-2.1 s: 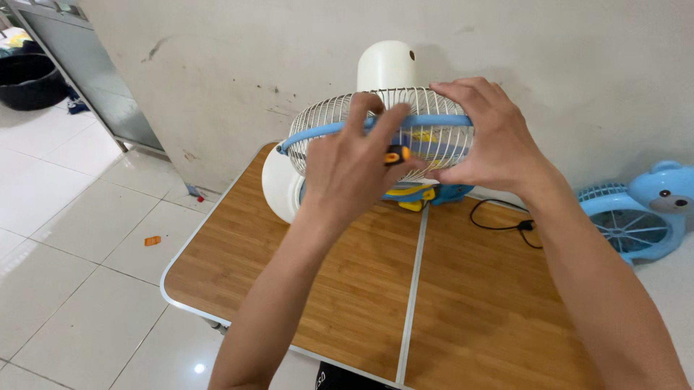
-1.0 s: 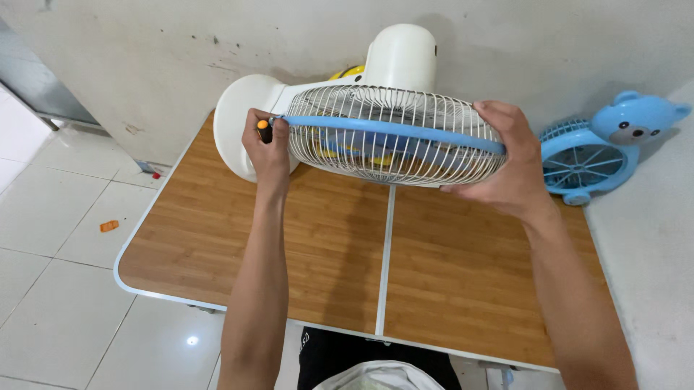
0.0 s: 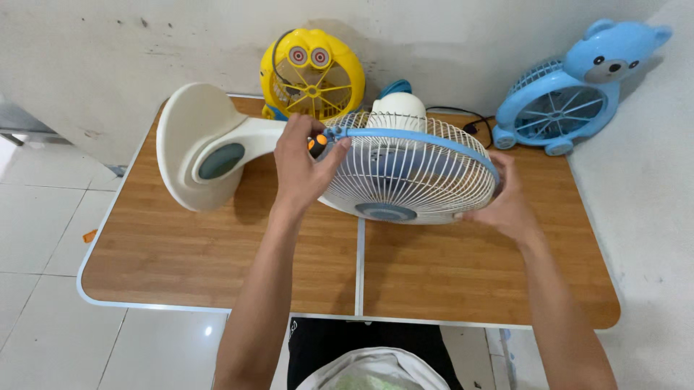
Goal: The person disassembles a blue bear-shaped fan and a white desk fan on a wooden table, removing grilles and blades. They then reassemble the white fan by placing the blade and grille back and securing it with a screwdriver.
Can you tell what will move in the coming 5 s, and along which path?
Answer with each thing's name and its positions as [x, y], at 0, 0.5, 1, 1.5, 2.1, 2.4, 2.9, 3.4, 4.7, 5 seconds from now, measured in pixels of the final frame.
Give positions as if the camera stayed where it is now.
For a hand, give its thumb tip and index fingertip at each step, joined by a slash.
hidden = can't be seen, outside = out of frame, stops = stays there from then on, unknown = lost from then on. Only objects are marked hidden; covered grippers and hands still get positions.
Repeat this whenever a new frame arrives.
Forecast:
white desk fan: [331, 157] [344, 170] [344, 182] [346, 177] [342, 167] stops
orange and black screwdriver: [318, 144] [359, 115] [363, 120] [367, 96] [407, 91] [415, 96] [418, 101] [415, 100] [417, 107] [415, 107]
left hand: [347, 137]/[321, 132] [378, 108]/[363, 112] [377, 112]/[367, 115] [383, 97]/[368, 90] [396, 85]/[399, 84] [374, 92]/[380, 102] [372, 103]/[381, 104] [373, 104]/[382, 106] [383, 99]/[386, 111] [377, 92]/[385, 111]
right hand: [457, 215]/[486, 150] [483, 212]/[488, 158] [484, 211]/[482, 164] [427, 135]/[436, 110] [420, 75]/[417, 66] [435, 80]/[432, 74] [440, 84]/[429, 78] [436, 84]/[425, 80] [440, 85]/[435, 91] [439, 89]/[434, 91]

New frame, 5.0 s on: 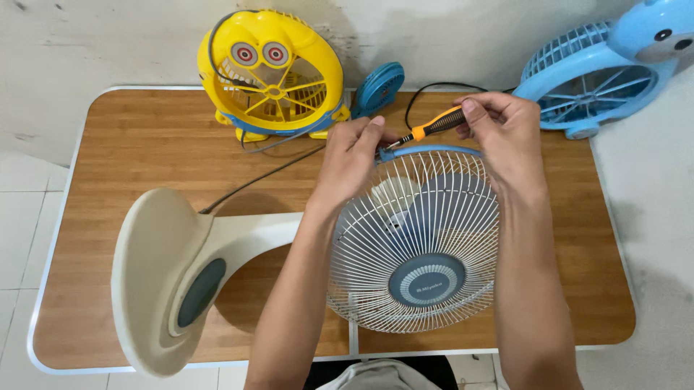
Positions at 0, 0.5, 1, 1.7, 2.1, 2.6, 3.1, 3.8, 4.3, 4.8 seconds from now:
white desk fan: [340, 227] [340, 227] [339, 230] [339, 232] [339, 233] [336, 234] [336, 236] [330, 238] stops
orange and black screwdriver: [429, 127] [429, 127] [426, 130] [425, 127] [424, 130] [423, 133] [421, 129] [418, 136] [413, 131] [415, 131]
left hand: [378, 118]/[389, 136] [396, 142]/[395, 141] [398, 144]/[394, 144] [392, 141]/[389, 145] [373, 119]/[384, 140] [385, 129]/[383, 147] [402, 147]/[401, 139] [385, 134]/[387, 143] [380, 129]/[387, 137] [389, 144]/[386, 145]
right hand: [465, 103]/[456, 104] [462, 101]/[454, 108] [459, 95]/[457, 126] [456, 107]/[442, 104] [455, 107]/[445, 112] [454, 119]/[442, 112] [451, 112]/[439, 112] [447, 104]/[442, 123] [443, 130]/[439, 111] [441, 107]/[439, 120]

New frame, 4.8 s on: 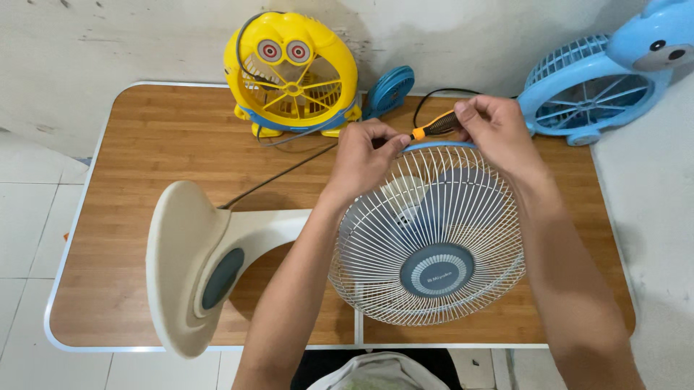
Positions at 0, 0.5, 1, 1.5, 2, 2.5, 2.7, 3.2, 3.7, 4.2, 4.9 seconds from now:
left hand: [406, 138]/[403, 139] [407, 137]/[404, 137] [400, 128]/[401, 137] [404, 140]/[400, 140] [397, 128]/[397, 140] [401, 137]/[398, 143] [390, 121]/[398, 140] [404, 142]/[401, 143] [402, 143]/[399, 148] [393, 131]/[397, 146] [401, 140]/[400, 148]
right hand: [456, 105]/[454, 118] [458, 124]/[455, 101] [462, 114]/[458, 100] [464, 112]/[459, 99] [463, 120]/[458, 99] [464, 109]/[459, 108] [464, 119]/[460, 101] [465, 106]/[462, 109] [464, 123]/[460, 99] [465, 115]/[464, 104] [470, 110]/[467, 107]

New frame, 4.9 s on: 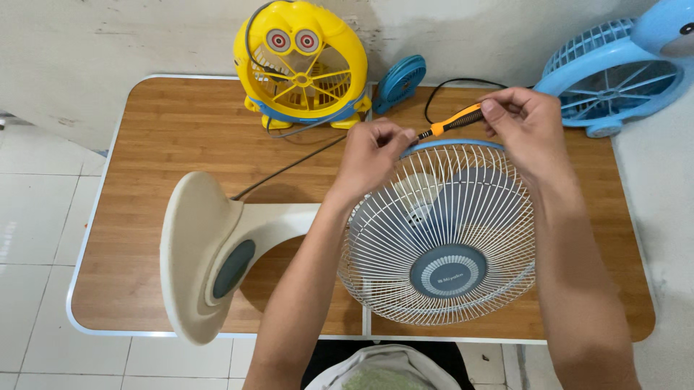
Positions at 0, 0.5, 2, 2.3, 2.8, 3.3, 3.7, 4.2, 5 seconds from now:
white desk fan: [352, 219] [353, 220] [351, 218] [351, 217] [352, 218] [351, 216] [349, 215] [343, 205] [343, 205]
front wire grille with blue rim: [444, 234] [443, 235] [442, 233] [443, 232] [444, 233] [443, 230] [443, 232] [440, 210] [440, 210]
orange and black screwdriver: [449, 124] [449, 123] [450, 126] [452, 123] [452, 123] [452, 118] [464, 116] [556, 160] [611, 253]
left hand: [411, 134]/[411, 142] [417, 140]/[414, 142] [413, 140]/[408, 145] [404, 122]/[407, 141] [419, 139]/[416, 141] [411, 127]/[411, 138] [407, 120]/[406, 123] [543, 157]/[547, 150] [638, 268]/[662, 251]
right hand: [484, 103]/[480, 100] [483, 115]/[484, 91] [479, 102]/[475, 103] [480, 118]/[484, 95] [481, 101]/[476, 101] [479, 116]/[476, 96] [494, 119]/[492, 97] [595, 174]/[598, 147] [637, 257]/[639, 251]

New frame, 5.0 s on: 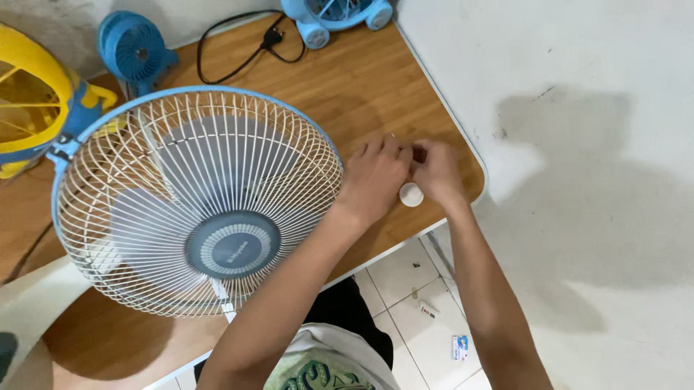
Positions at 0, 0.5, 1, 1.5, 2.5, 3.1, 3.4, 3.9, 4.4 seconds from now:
white desk fan: [114, 249] [114, 249] [114, 249] [118, 257] [43, 224] [8, 206] [0, 207] [9, 195] [6, 191]
front wire grille with blue rim: [206, 206] [206, 206] [206, 206] [215, 209] [148, 163] [130, 141] [131, 137] [139, 126] [139, 120]
orange and black screwdriver: [415, 154] [406, 155] [404, 175] stops
left hand: [393, 178]/[403, 153] [393, 182]/[403, 160] [367, 174]/[372, 150] [161, 239]/[114, 210] [17, 216]/outside outside outside [10, 202]/outside outside
right hand: [410, 159]/[412, 151] [411, 155]/[411, 150] [358, 157]/[361, 139] [264, 179]/[284, 142] [183, 129]/[210, 93] [164, 103]/[187, 69] [172, 98]/[198, 64] [180, 92]/[217, 69] [188, 88]/[212, 60]

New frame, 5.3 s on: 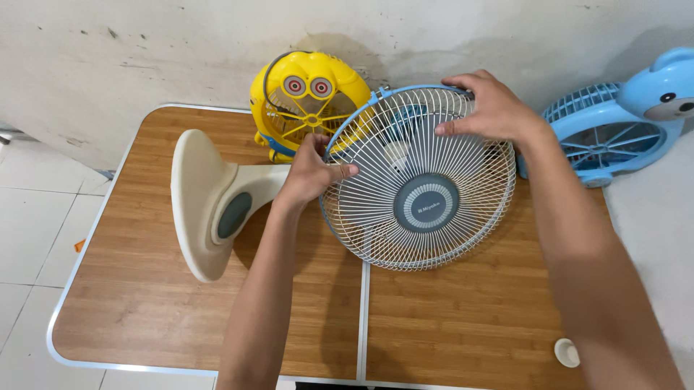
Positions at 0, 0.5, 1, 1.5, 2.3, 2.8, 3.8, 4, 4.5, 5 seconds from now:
front wire grille with blue rim: [420, 180] [420, 180] [425, 198] [431, 203] [443, 211] [446, 219] [447, 226] [449, 225] [445, 232] [513, 230]
left hand: [358, 169]/[335, 142] [355, 170]/[326, 146] [354, 167]/[342, 155] [349, 173]/[337, 163] [343, 181]/[343, 175] [338, 184]/[345, 188] [341, 186]/[349, 187] [345, 184]/[353, 188] [345, 186]/[351, 191] [423, 188]/[423, 196]
right hand: [439, 138]/[448, 81] [435, 137]/[440, 83] [437, 129]/[456, 93] [515, 178]/[522, 174] [569, 184]/[550, 193] [570, 190]/[557, 188] [564, 191]/[565, 184] [566, 191]/[565, 180] [556, 187]/[540, 188] [651, 208]/[619, 204]

